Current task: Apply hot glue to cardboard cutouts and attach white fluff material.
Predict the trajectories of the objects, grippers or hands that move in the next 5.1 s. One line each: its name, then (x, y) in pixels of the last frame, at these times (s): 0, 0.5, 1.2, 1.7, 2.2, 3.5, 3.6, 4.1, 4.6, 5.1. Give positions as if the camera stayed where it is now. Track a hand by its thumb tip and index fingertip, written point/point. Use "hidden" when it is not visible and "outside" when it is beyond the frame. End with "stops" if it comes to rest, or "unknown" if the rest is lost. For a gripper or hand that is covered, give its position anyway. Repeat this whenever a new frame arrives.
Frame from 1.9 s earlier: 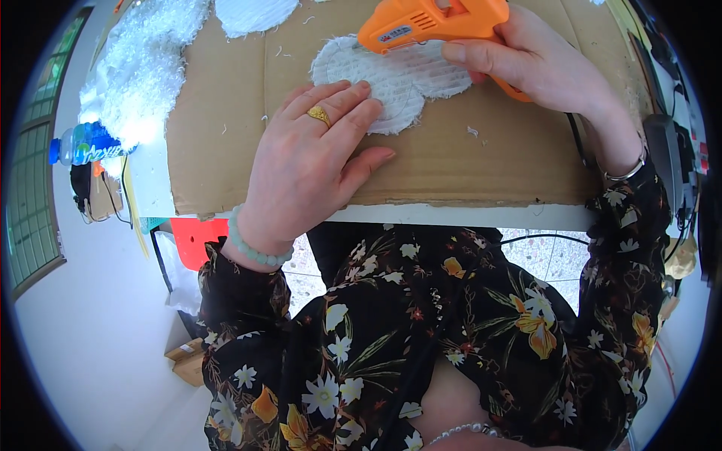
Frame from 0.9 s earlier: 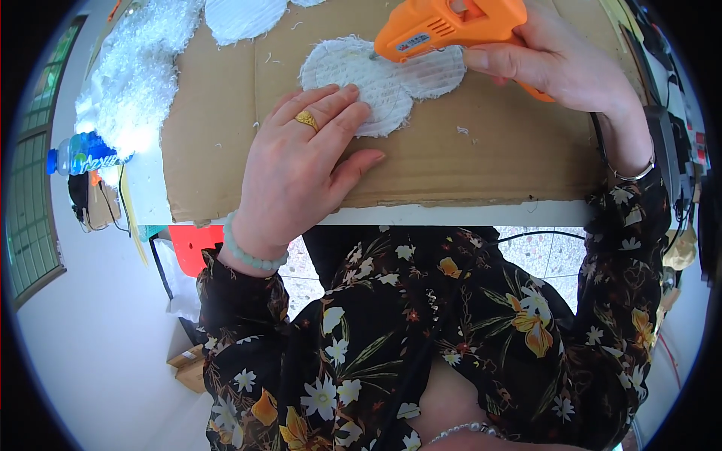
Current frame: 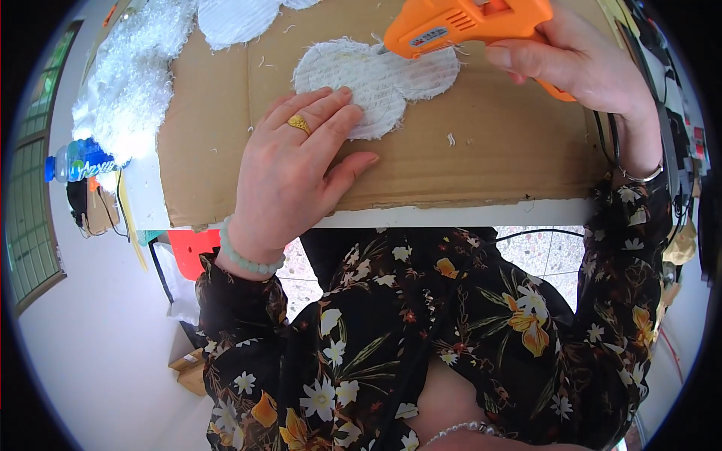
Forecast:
orange hot glue gun: (483, 20) (471, 27) (486, 31) (521, 33) (492, 31) (532, 46) (534, 49) (549, 58) (529, 61) (501, 59)
right hand: (482, 60)/(460, 25) (481, 66)/(461, 42) (518, 102)/(475, 52) (527, 80)/(510, 48) (498, 73)/(473, 45) (540, 82)/(525, 61) (544, 88)/(526, 66) (566, 116)/(538, 73) (522, 99)/(496, 68) (509, 100)/(479, 62)

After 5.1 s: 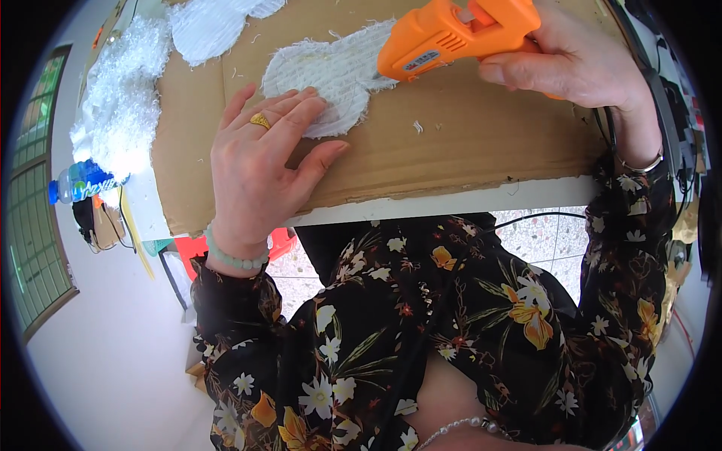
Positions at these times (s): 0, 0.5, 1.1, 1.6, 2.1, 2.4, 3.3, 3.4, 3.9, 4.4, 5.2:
orange hot glue gun: (472, 38) (475, 30) (541, 15) outside outside outside (448, 3) (451, 3) (467, 3) outside outside
white butterfly-shaped fabric cutout: (336, 73) (336, 73) (336, 73) (336, 73) (335, 82) (339, 81) (334, 85) (336, 83) (341, 81) (341, 84) (363, 80)
left hand: (335, 143)/(320, 105) (338, 139)/(323, 103) (319, 124)/(312, 95) (269, 46)/(283, 23) (294, 48)/(313, 33) (290, 80)/(307, 73) (255, 83)/(274, 38) (258, 88)/(284, 41) (288, 63)/(316, 16) (312, 78)/(343, 35) (350, 49)/(373, 24)
right hand: (484, 81)/(450, 44) (482, 74)/(467, 46) (558, 64)/(529, 45) outside outside/(396, 0) outside/(398, 5) outside/(398, 10) outside/(400, 12) outside outside/(397, 5) outside

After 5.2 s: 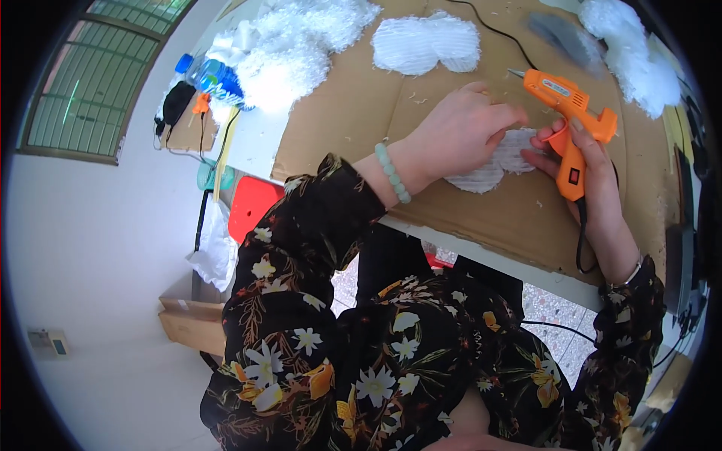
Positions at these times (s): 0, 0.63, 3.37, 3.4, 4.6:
orange hot glue gun: (575, 116) (580, 106) (635, 169) (631, 176) (588, 160)
white butterfly-shaped fabric cutout: (496, 158) (492, 151) (497, 131) stops
left hand: (496, 132)/(518, 124) (475, 157)/(500, 143) (489, 110)/(500, 89) (495, 133)/(507, 111) (494, 203)/(514, 177)
right hand: (575, 115)/(550, 120) (574, 101)/(552, 100) (631, 148)/(611, 136) (625, 157)/(608, 142) (569, 172)/(575, 167)

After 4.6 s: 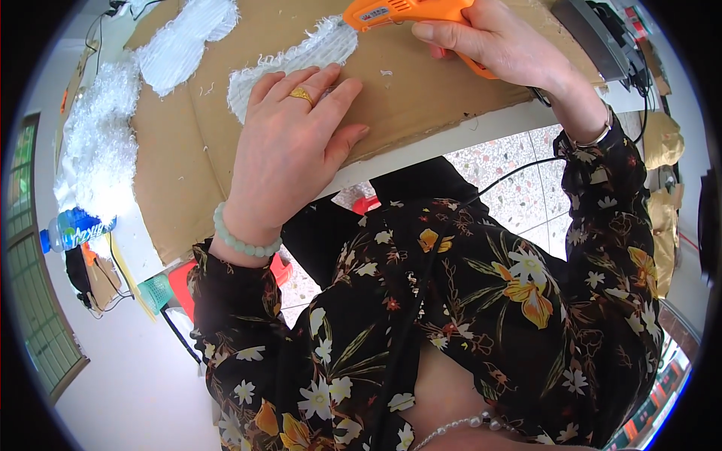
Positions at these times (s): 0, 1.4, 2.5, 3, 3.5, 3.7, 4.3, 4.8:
orange hot glue gun: (429, 8) (434, 20) (418, 33) (392, 36) (395, 29) (454, 3) outside (498, 16)
white butterfly-shaped fabric cutout: (296, 65) (294, 71) (295, 76) (295, 78) (291, 79) (295, 84) stops
left hand: (353, 126)/(353, 86) (320, 80)/(335, 50) (279, 90)/(294, 65) (274, 95)/(290, 79) (270, 94)/(285, 78) (270, 94)/(282, 75) (293, 26)/(302, 7) (342, 19)/(335, 20)
right hand: (412, 34)/(419, 26) (424, 50)/(429, 41) (411, 67)/(396, 40) (391, 73)/(376, 47) (395, 63)/(385, 40) (425, 17)/(425, 22) outside outside

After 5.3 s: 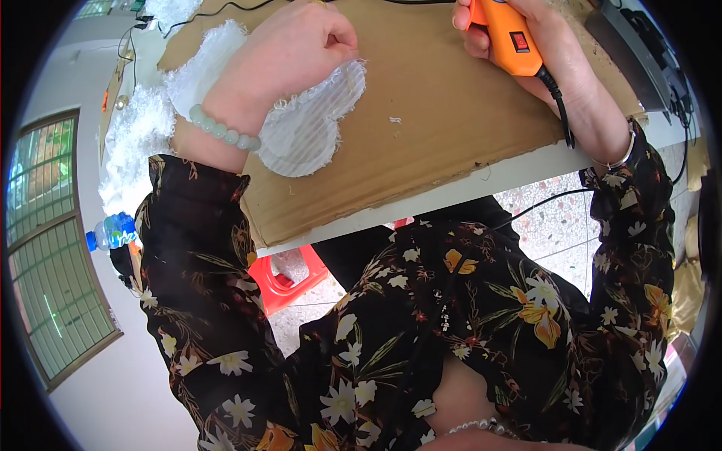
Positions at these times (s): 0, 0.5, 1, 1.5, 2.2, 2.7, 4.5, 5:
orange hot glue gun: (508, 25) (506, 30) (504, 31) (504, 34) (503, 38) (498, 40) (479, 29) (482, 20)
white butterfly-shaped fabric cutout: (314, 117) (310, 125) (314, 124) (314, 126) (312, 128) (313, 116) (270, 119) (276, 118)
left hand: (338, 44)/(334, 41) (333, 67)/(330, 68) (336, 80)/(357, 60) (309, 97)/(338, 86) (308, 104)/(321, 95) (330, 106)/(327, 100) (263, 72)/(261, 55) (288, 112)/(266, 67)
right hand: outside outside/(453, 5) outside/(448, 7) outside/(448, 4) outside/(443, 8) outside/(433, 8) outside/(423, 9) outside/(432, 5)

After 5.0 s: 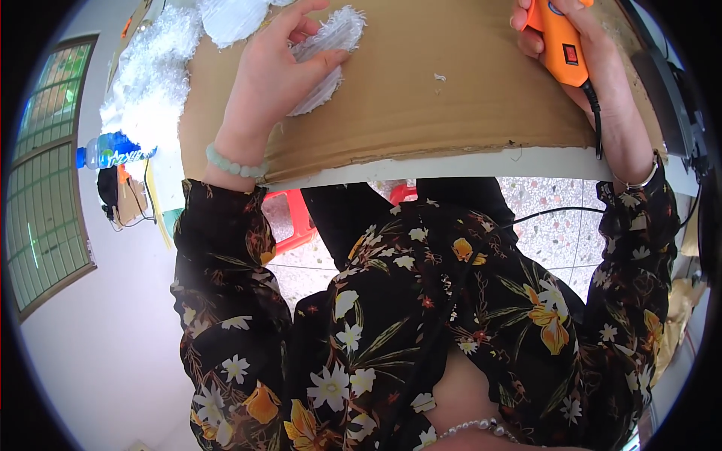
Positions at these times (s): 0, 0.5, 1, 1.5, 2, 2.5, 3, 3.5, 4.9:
orange hot glue gun: (558, 30) (560, 36) (560, 33) (508, 15) (455, 24) (458, 24) (458, 31) (457, 40) (519, 2)
white butterfly-shaped fabric cutout: (318, 60) (321, 63) (314, 66) (318, 64) (328, 59) (333, 59) stops
left hand: (331, 57)/(323, 7) (330, 47)/(323, 9) (295, 28)/(295, 8) (340, 139)/(321, 120) (363, 138)/(338, 110) (363, 137)/(342, 111) (360, 135)/(340, 112) (359, 135)/(338, 113) (357, 110)/(331, 82)
right hand: outside/(517, 1) outside/(515, 8) outside/(518, 8) (521, 19)/(488, 35) (455, 50)/(451, 48) (460, 52)/(456, 49) (451, 70)/(446, 54) (446, 83)/(436, 47) outside

